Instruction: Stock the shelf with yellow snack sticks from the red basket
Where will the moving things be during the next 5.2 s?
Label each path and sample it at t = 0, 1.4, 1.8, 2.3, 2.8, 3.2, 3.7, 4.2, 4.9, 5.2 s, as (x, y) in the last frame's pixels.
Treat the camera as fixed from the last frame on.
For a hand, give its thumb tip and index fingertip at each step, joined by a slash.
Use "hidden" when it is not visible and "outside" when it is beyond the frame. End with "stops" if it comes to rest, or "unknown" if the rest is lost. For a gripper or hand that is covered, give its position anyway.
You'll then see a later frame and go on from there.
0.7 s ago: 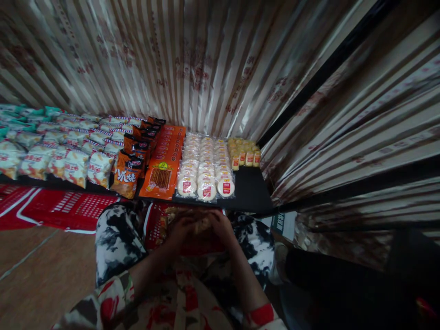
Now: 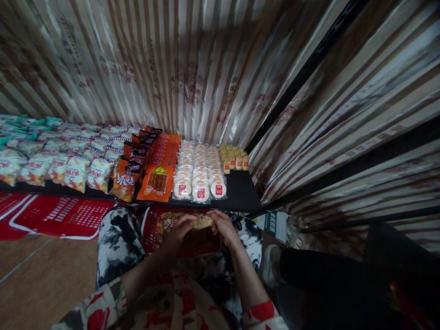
bunch of yellow snack sticks: (201, 222) (203, 213) (212, 206) (233, 195) (240, 191) (243, 187) (243, 171) (237, 166) stops
left hand: (192, 223)/(197, 221) (200, 207)/(194, 217) (211, 197)/(209, 204) (234, 190)/(232, 195) (239, 192)/(240, 189) (240, 189)/(244, 185) (237, 182)/(236, 178) (232, 178)/(234, 173) stops
right hand: (209, 213)/(207, 215) (207, 206)/(202, 204) (209, 213)/(209, 197) (231, 198)/(234, 188) (239, 199)/(238, 190) (242, 190)/(248, 183) (239, 174)/(246, 169) (237, 170)/(241, 167) (235, 169)/(236, 169) (235, 170)/(234, 171)

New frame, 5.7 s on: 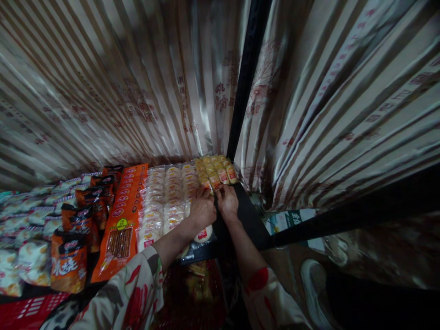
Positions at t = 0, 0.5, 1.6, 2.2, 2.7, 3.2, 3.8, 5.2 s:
left hand: (214, 208)/(215, 197) (215, 207)/(215, 197) (225, 250)/(235, 243) (188, 297)/(198, 296) (158, 262)/(171, 258) (153, 212)/(162, 209) (153, 167)/(151, 168) (151, 169)/(152, 167)
right hand: (218, 189)/(218, 190) (218, 189)/(218, 190) (225, 197)/(224, 191) (222, 218)/(223, 209) (210, 216)/(211, 208) (209, 208)/(210, 201) (167, 165)/(162, 166) (166, 164)/(163, 164)

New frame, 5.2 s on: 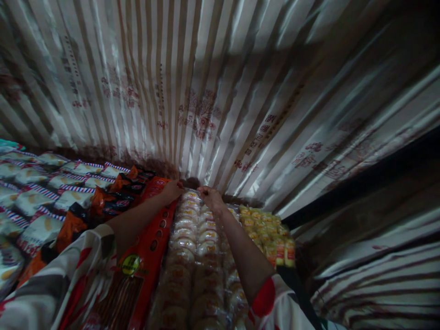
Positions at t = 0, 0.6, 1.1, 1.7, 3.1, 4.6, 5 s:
left hand: (182, 191)/(183, 189) (185, 190)/(184, 193) (184, 194)/(186, 197) (181, 197)/(182, 197) (181, 201)/(185, 202) (178, 207)/(181, 208) (178, 207)/(171, 209)
right hand: (201, 193)/(196, 191) (202, 194)/(200, 191) (198, 199)/(197, 199) (201, 197)/(198, 197) (199, 205)/(196, 204) (198, 214)/(196, 214) (199, 215)/(196, 215)

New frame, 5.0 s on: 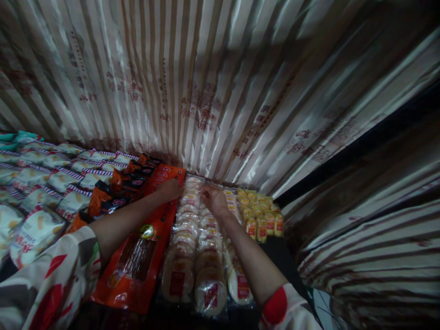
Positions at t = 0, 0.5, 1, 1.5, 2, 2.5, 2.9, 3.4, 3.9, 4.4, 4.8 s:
left hand: (184, 188)/(177, 190) (179, 198)/(182, 202) (180, 193)/(183, 195) (180, 190)/(182, 192) (178, 206)/(179, 208) unknown
right hand: (202, 195)/(199, 195) (202, 194)/(199, 193) (201, 199)/(200, 201) (201, 199)/(199, 196) (201, 200)/(200, 197) (200, 201)/(198, 201) (202, 203)/(200, 206) (201, 203)/(199, 206) (201, 205)/(199, 207) (199, 212)/(199, 213) (199, 211)/(198, 213)

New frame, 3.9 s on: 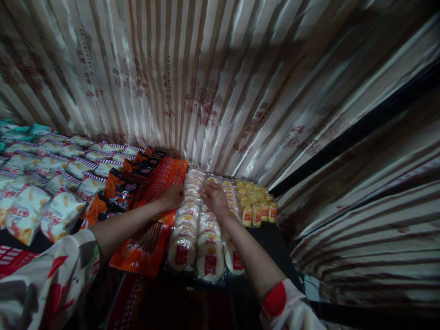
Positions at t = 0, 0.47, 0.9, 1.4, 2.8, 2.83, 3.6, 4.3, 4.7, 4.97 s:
round white cake packet with red label: (181, 254) (181, 254) (181, 254) (181, 254) (181, 254) (181, 254) (181, 254) (181, 254) (180, 247) (180, 244)
left hand: (181, 197)/(184, 199) (181, 195)/(183, 196) (181, 203)/(179, 207) (180, 207)/(183, 210) (177, 220)/(178, 223) unknown
right hand: (203, 193)/(201, 195) (201, 199)/(201, 200) (201, 198)/(200, 200) (201, 198)/(199, 197) (198, 206)/(196, 206) (198, 207)/(196, 205) (193, 217)/(193, 218) (195, 215)/(193, 216) (194, 218)/(192, 215) (190, 226)/(190, 225)

